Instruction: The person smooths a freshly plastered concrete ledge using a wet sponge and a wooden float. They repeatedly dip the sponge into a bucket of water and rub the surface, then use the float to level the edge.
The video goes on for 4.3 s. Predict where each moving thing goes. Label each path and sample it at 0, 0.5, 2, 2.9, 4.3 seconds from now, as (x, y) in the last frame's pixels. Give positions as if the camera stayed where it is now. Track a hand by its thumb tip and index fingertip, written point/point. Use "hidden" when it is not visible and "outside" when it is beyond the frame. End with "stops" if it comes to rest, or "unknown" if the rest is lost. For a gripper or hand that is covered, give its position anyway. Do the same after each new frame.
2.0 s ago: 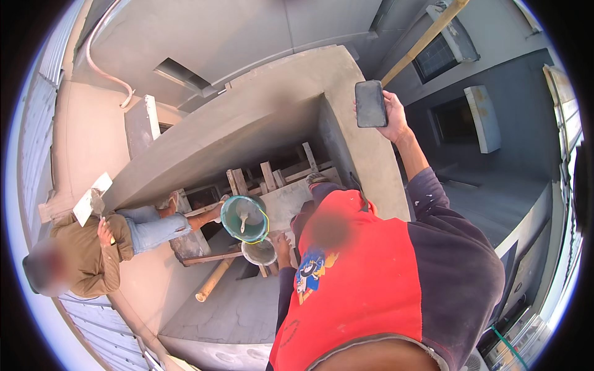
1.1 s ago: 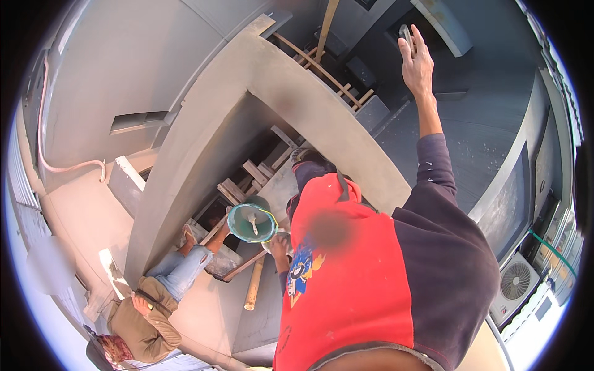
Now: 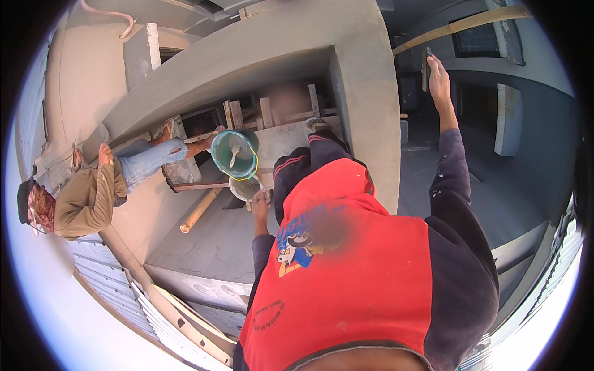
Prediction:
grey rectangular sponge: (426, 70) (419, 83) (370, 22) (313, 35) (328, 20)
left hand: (263, 190)/(263, 189) (276, 197)/(277, 196) (264, 186)/(266, 184) (253, 183)/(254, 182) (269, 182)/(271, 181)
right hand: (431, 57)/(430, 55) (421, 68)/(423, 65) (362, 19)/(379, 9) (321, 43)/(322, 25) (333, 32)/(339, 17)

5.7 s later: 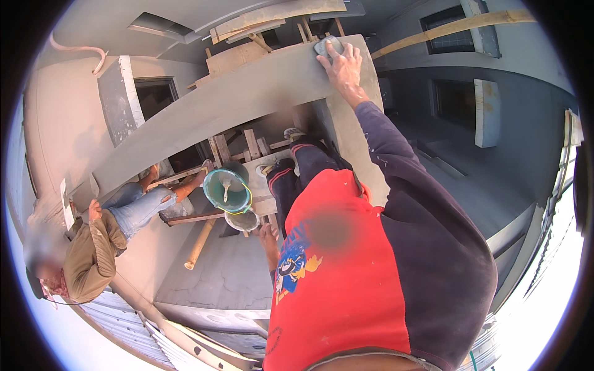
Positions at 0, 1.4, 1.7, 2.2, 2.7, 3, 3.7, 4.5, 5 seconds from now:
grey rectangular sponge: (329, 48) (358, 60) (351, 75) (349, 43) (312, 81) (313, 46) (361, 48) (326, 46) (282, 74)
left hand: (268, 225)/(267, 223) (264, 221)/(263, 218) (266, 219)/(265, 216) (260, 219)/(259, 216) (265, 221)/(265, 218) (265, 220)/(263, 217) (261, 217)/(259, 214) (265, 220)/(264, 217) (266, 218)/(265, 215)
right hand: (318, 67)/(324, 51) (342, 70)/(348, 54) (343, 83)/(346, 66) (335, 57)/(342, 42) (318, 85)/(319, 67) (310, 62)/(316, 46) (348, 61)/(356, 48) (312, 63)/(319, 47) (287, 88)/(286, 70)

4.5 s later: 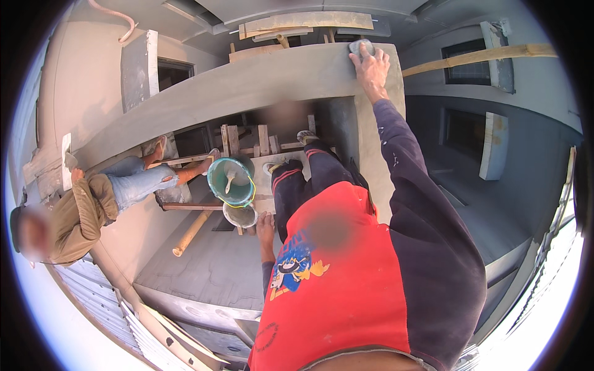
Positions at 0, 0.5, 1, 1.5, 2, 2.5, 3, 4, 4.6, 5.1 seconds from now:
grey rectangular sponge: (361, 49) (316, 67) (329, 80) (307, 104) (290, 125) (269, 147) (227, 199) (234, 187) (244, 168) (243, 174)
left hand: (268, 214)/(266, 210) (270, 211)/(268, 209) (272, 209)/(270, 206) (271, 203)/(268, 199) (276, 209)/(274, 208) (287, 218)/(286, 219) (296, 231)/(298, 229) (293, 212)/(299, 222) stops
right hand: (346, 62)/(354, 49) (318, 81)/(320, 64) (333, 88)/(334, 70) (305, 117)/(306, 97) (296, 104)/(276, 117) (270, 128)/(255, 143) (221, 194)/(221, 195) (241, 183)/(231, 186) (248, 169)/(243, 172) (247, 176)/(241, 174)

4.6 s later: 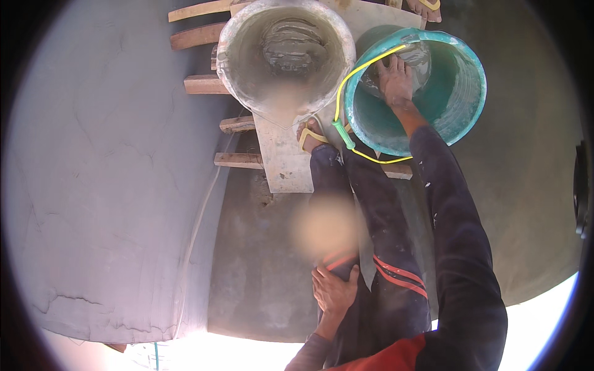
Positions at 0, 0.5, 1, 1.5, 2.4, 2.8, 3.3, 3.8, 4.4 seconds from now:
grey rectangular sponge: (388, 70) (397, 89) (396, 105) (409, 104) (447, 347) (431, 348) (339, 329) (320, 334) (424, 321)
left hand: (356, 268)/(320, 261) (351, 267)/(316, 260) (344, 266)/(313, 263) (336, 259)/(305, 255) (239, 226)/(222, 206) (302, 223)/(289, 205) (434, 256)/(433, 235) (406, 252)/(402, 229) (333, 231)/(318, 198)
right hand: (382, 75)/(377, 57) (394, 102)/(397, 82) (391, 116)/(399, 99) (400, 121)/(410, 107) (465, 342)/(458, 341) (437, 348)/(436, 342) (342, 335)/(339, 328) (323, 336)/(320, 326) (427, 324)/(425, 320)

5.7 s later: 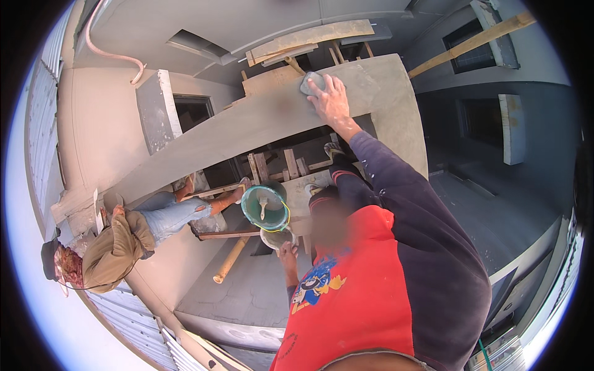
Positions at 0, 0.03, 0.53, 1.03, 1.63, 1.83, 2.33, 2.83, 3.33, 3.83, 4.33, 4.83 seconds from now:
grey rectangular sponge: (312, 84) (306, 105) (316, 114) (387, 70) (331, 98) (390, 61) (358, 72) (317, 99) (335, 98) (341, 68) (318, 73) (306, 96)
left hand: (290, 241)/(289, 239) (290, 238)/(289, 236) (306, 227)/(304, 223) (284, 230)/(283, 228) (286, 225)/(284, 223) (284, 221)/(282, 218) (291, 219)/(290, 217) (291, 213)/(291, 212) (291, 223)/(289, 222) (305, 223)/(301, 222) (305, 224)/(301, 222) (300, 228)/(298, 226)
right hand: (314, 107)/(311, 90) (305, 118)/(300, 102) (320, 128)/(311, 113) (381, 80)/(384, 65) (332, 112)/(326, 96) (378, 71)/(383, 57) (369, 81)/(371, 65) (320, 113)/(314, 97) (338, 110)/(331, 94) (340, 78)/(336, 62) (317, 84)/(312, 68) (308, 109)/(301, 94)

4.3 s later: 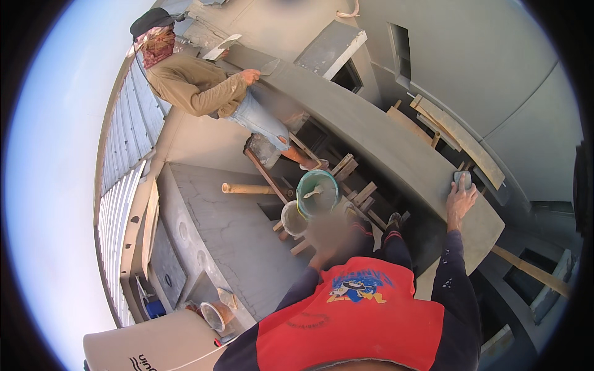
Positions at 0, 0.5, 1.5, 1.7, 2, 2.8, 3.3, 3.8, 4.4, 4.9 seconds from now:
grey rectangular sponge: (462, 181) (443, 183) (494, 228) (468, 213) (487, 212) (316, 202) (317, 215) (328, 202) (326, 203) (322, 206)
left hand: (337, 240)/(335, 236) (332, 239)/(330, 236) (327, 230)/(327, 227) (326, 231)/(325, 229) (335, 239)/(332, 235) (323, 268)/(323, 269) (334, 266)/(320, 266) (326, 259)/(314, 260) stops
right hand: (454, 185)/(464, 174) (435, 191)/(443, 179) (485, 230)/(496, 224) (458, 220)/(468, 209) (479, 214)/(490, 207) (313, 194)/(315, 195) (312, 219)/(322, 205) (329, 205)/(326, 200) (327, 210)/(326, 203) (325, 211)/(326, 208)

